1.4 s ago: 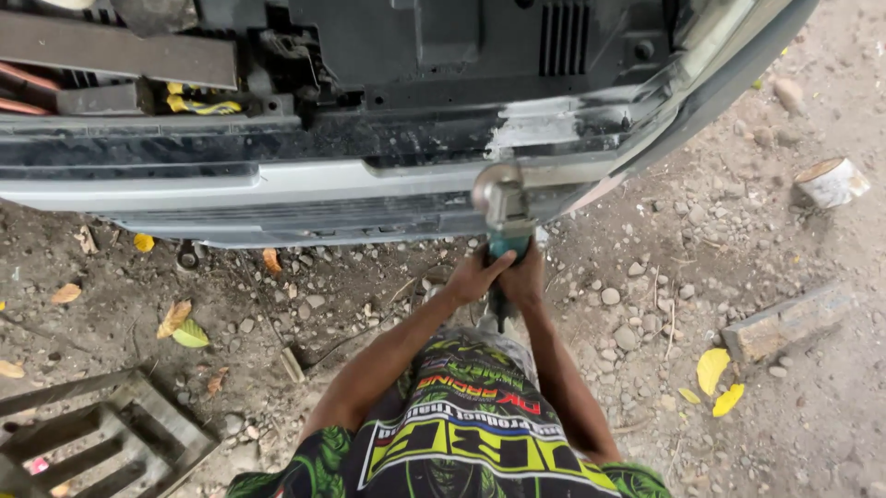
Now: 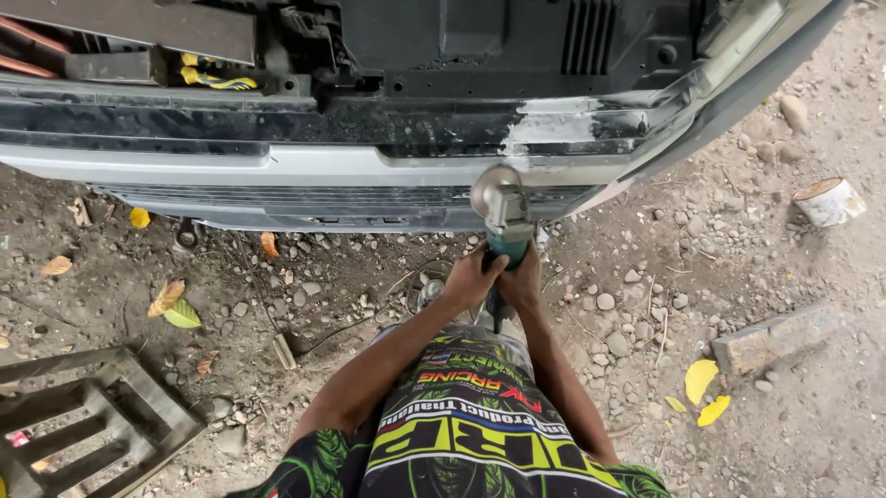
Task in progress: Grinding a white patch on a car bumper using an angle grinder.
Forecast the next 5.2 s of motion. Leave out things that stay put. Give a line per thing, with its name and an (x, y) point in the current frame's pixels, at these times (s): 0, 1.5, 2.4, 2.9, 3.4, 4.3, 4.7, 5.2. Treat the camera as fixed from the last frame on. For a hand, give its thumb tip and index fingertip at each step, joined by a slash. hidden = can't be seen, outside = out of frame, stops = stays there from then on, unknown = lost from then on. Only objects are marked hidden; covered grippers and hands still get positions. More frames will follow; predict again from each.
teal and black angle grinder: (508, 241) (549, 218) (570, 205) (589, 194) (640, 212) (616, 203) (590, 196) (611, 198)
left hand: (505, 258)/(494, 242) (550, 223)/(543, 241) (570, 209)/(567, 228) (590, 197)/(583, 222) (649, 219)/(630, 240) (619, 202)/(607, 230) (595, 193)/(588, 223) (615, 202)/(607, 229)
right hand: (493, 256)/(511, 232) (536, 236)/(556, 217) (560, 229)/(575, 205) (577, 216)/(591, 194) (629, 229)/(640, 215) (608, 218)/(613, 205) (588, 213)/(590, 201) (600, 219)/(607, 204)

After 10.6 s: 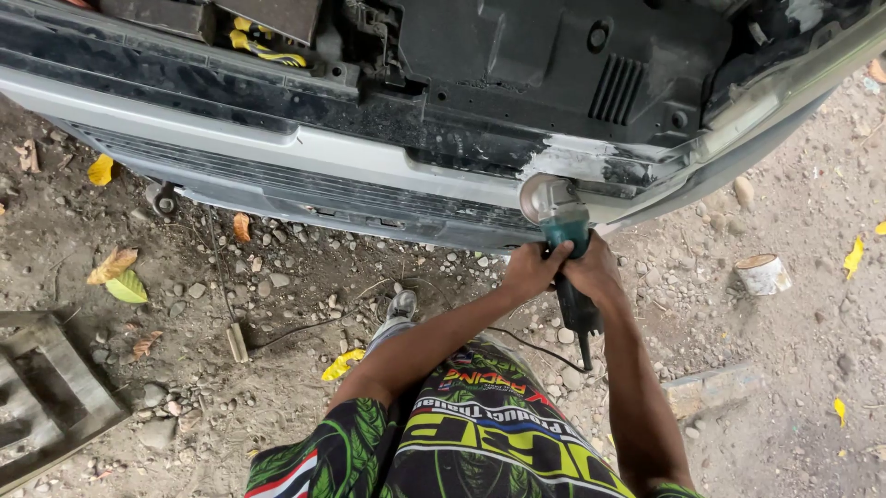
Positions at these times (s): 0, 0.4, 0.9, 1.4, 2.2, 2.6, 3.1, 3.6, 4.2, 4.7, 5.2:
teal and black angle grinder: (566, 239) (575, 244) (546, 233) (538, 232) (604, 270) (607, 259) (633, 250) (610, 240) (609, 248) (642, 267) (615, 249)
left hand: (570, 242)/(558, 263) (580, 248)/(565, 270) (550, 235)/(542, 258) (542, 232)/(531, 258) (595, 296)/(586, 307) (615, 336)/(617, 339) (663, 322)/(668, 325) (640, 320)/(641, 321) (633, 324)/(638, 327) (658, 349)/(659, 351) (637, 333)/(641, 333)
right hand: (555, 255)/(569, 240) (563, 258)/(578, 247) (538, 249)/(549, 231) (533, 245)/(541, 230) (580, 284)/(599, 267) (590, 276)/(610, 256) (613, 269)/(626, 252) (590, 265)/(606, 241) (592, 269)/(612, 244) (622, 286)/(644, 266) (599, 271)/(619, 250)

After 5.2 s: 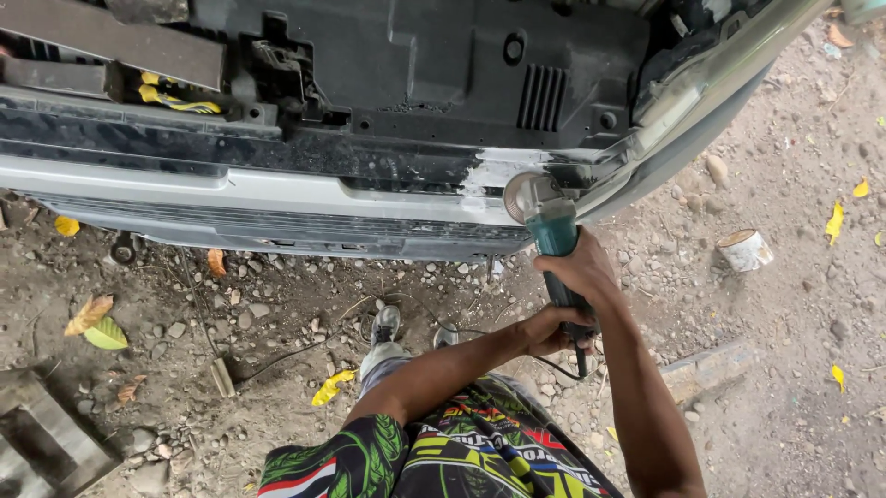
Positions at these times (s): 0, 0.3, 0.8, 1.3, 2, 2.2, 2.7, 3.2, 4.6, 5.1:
teal and black angle grinder: (555, 241) (539, 232) (522, 220) (520, 216) (530, 227) (532, 230) (551, 237) (510, 243) (559, 260) (574, 234)
left hand: (589, 322)/(594, 322) (577, 312)/(584, 311) (564, 293)/(575, 294) (563, 287)/(572, 288) (572, 301)/(580, 300) (575, 304)/(582, 303) (585, 317)/(588, 315) (543, 321)/(550, 321) (587, 340)/(589, 337) (614, 310)/(620, 313)
right hand: (538, 265)/(560, 242) (522, 260)/(541, 236) (506, 247)/(523, 222) (502, 243)/(520, 215) (513, 253)/(534, 227) (516, 255)/(536, 231) (532, 262)/(552, 240) (493, 266)/(518, 241) (543, 281)/(560, 261) (558, 257)/(572, 242)

